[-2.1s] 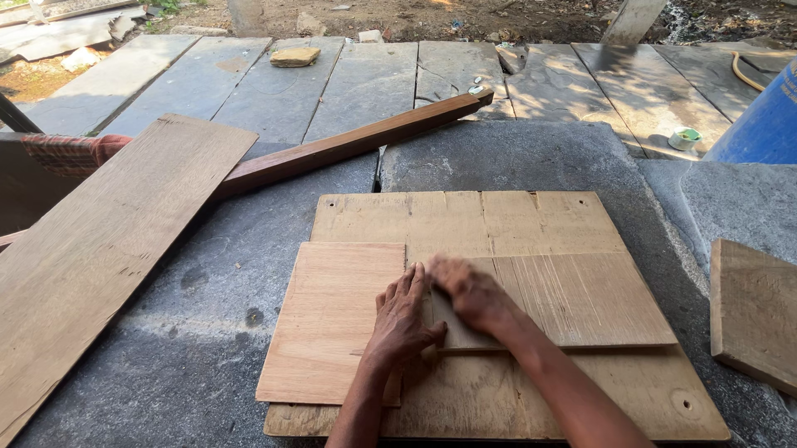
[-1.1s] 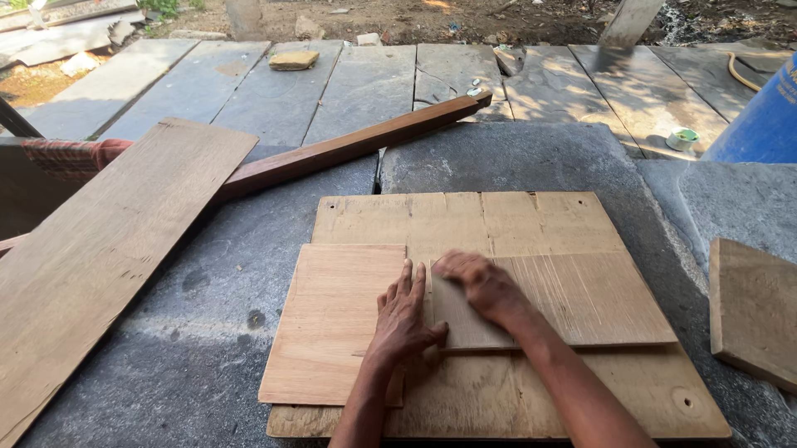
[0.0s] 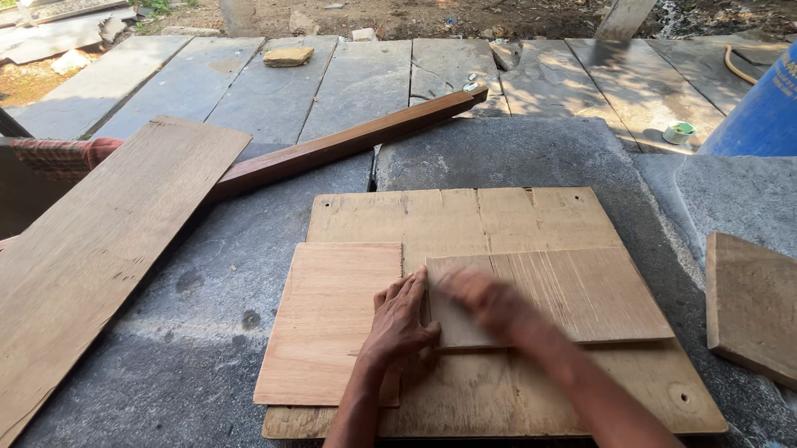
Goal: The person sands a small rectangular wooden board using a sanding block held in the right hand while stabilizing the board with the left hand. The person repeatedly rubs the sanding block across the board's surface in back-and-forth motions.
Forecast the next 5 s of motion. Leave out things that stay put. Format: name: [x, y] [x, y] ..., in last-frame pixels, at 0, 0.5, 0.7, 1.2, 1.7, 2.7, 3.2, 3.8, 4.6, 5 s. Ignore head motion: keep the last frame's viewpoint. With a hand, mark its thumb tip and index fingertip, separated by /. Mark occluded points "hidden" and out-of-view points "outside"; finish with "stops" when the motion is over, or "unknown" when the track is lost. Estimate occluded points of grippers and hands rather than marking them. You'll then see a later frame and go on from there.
small reddish sandpaper pad: [438, 287] [436, 274] [433, 271] [434, 273] [473, 256] [480, 297] [485, 322] [526, 318] [497, 340] [509, 323]
left hand: [433, 332]/[420, 267] [434, 330]/[419, 263] [436, 329]/[418, 264] [437, 328]/[417, 264] [437, 329]/[418, 264] [421, 308]/[433, 272] [422, 316]/[435, 277] [422, 315]/[435, 276] [443, 321]/[440, 276] [438, 321]/[447, 283]
right hand: [461, 280]/[442, 278] [460, 270]/[435, 266] [446, 276]/[444, 288] [444, 270]/[435, 277] [477, 261]/[465, 257] [482, 342]/[459, 331] [489, 331]/[475, 330] [537, 337]/[519, 325] [531, 346]/[513, 334] [528, 338]/[515, 328]

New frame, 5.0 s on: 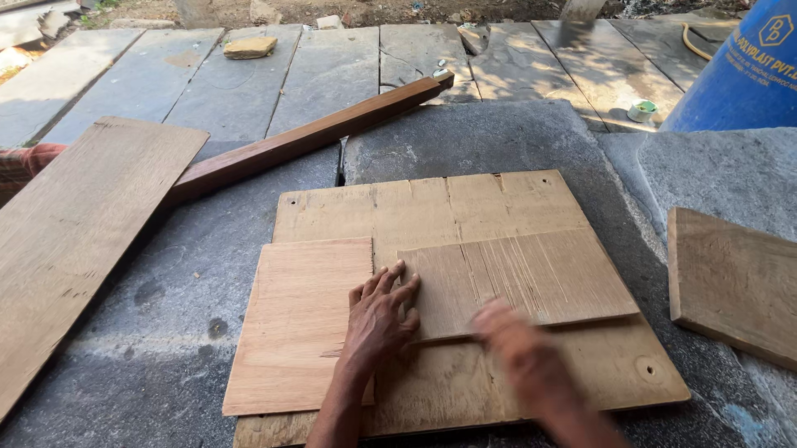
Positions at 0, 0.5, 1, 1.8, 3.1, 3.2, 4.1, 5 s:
small reddish sandpaper pad: [478, 313] [492, 290] [491, 278] [490, 258] [486, 243] [489, 243] [515, 244] [484, 270]
left hand: [408, 317]/[415, 277] [411, 318]/[423, 279] [411, 317]/[423, 281] [420, 310]/[425, 280] [419, 307]/[426, 283] [419, 309]/[426, 284] [417, 308]/[428, 286] [486, 313]/[467, 277]
right hand: [495, 327]/[483, 317] [523, 295]/[507, 285] [498, 296]/[482, 293] [498, 269]/[485, 266] [501, 244]/[477, 238] [482, 259]/[455, 256] [530, 250]/[508, 243] [506, 269]/[486, 268]

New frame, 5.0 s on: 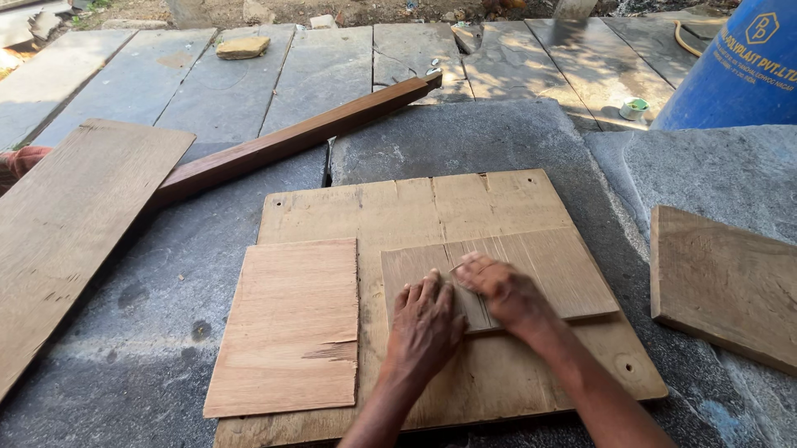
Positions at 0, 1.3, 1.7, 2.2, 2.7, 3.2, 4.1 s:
small reddish sandpaper pad: [462, 273] hidden hidden [547, 236] [550, 236] hidden hidden
left hand: [462, 316]/[443, 280] [458, 303]/[456, 286] [460, 307]/[455, 288] [453, 310]/[458, 289] [444, 310]/[467, 279] [448, 306]/[457, 273] [462, 301]/[470, 280]
right hand: [483, 272]/[464, 271] [527, 260]/[505, 255] [514, 272]/[490, 269] [565, 246]/[546, 234] [566, 243]/[547, 233] [552, 278]/[535, 264] [574, 315]/[555, 300]

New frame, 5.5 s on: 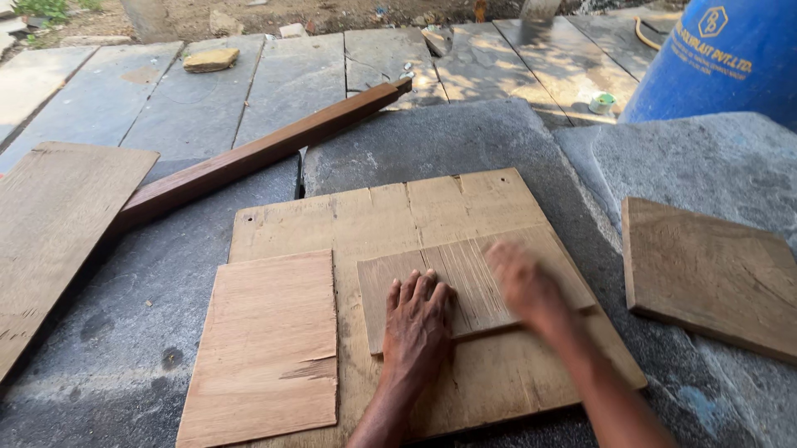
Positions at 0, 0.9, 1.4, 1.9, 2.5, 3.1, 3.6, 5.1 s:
small reddish sandpaper pad: hidden hidden hidden [526, 237] [512, 276] [485, 320] [557, 292] [539, 282]
right hand: [512, 259]/[497, 260] [496, 250]/[480, 241] [483, 255]/[466, 256] [527, 247]/[520, 236] [525, 287]/[515, 288] [506, 328]/[502, 326] [559, 305]/[549, 291] [548, 288]/[531, 284]

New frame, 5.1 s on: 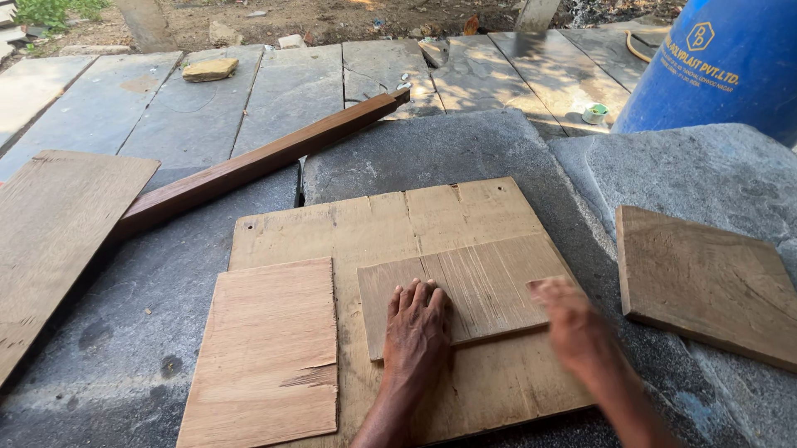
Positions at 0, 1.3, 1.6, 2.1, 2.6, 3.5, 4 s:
small reddish sandpaper pad: [539, 289] [455, 266] [460, 260] [468, 249] hidden hidden [517, 295]
right hand: [548, 294]/[531, 290] [486, 267]/[465, 262] [465, 274]/[449, 262] [467, 256]/[460, 256] [469, 274]/[448, 273] [469, 302]/[454, 301] [519, 305]/[511, 300]

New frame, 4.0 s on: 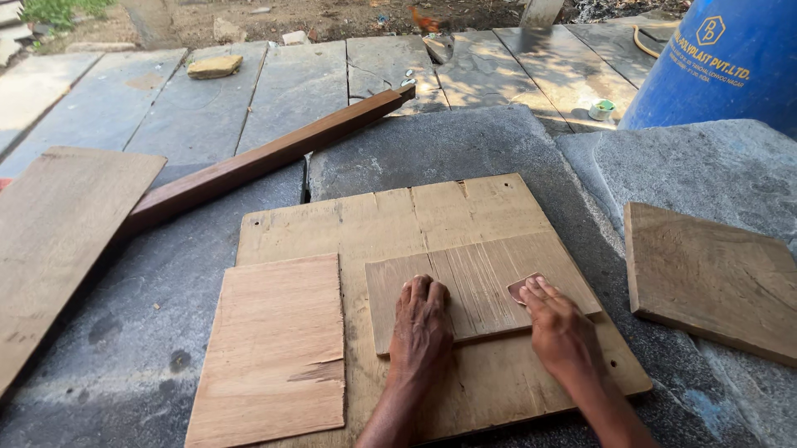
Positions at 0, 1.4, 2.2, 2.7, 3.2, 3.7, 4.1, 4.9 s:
small brown rectangular wooden board: [477, 291] [477, 293] [489, 292] [493, 291] stops
small reddish sandpaper pad: [523, 290] [469, 300] [457, 290] [481, 267] hidden hidden hidden hidden
left hand: [435, 306]/[439, 291] [434, 316]/[453, 278] [450, 303]/[443, 302] [470, 272]/[473, 256] [482, 278]/[498, 268] [474, 288]/[490, 280] [432, 275]/[455, 256] [440, 279]/[434, 280]
right hand: [525, 300]/[517, 295] [484, 314]/[471, 302] [491, 296]/[482, 279] [500, 284]/[497, 270] [522, 285]/[510, 267] stops

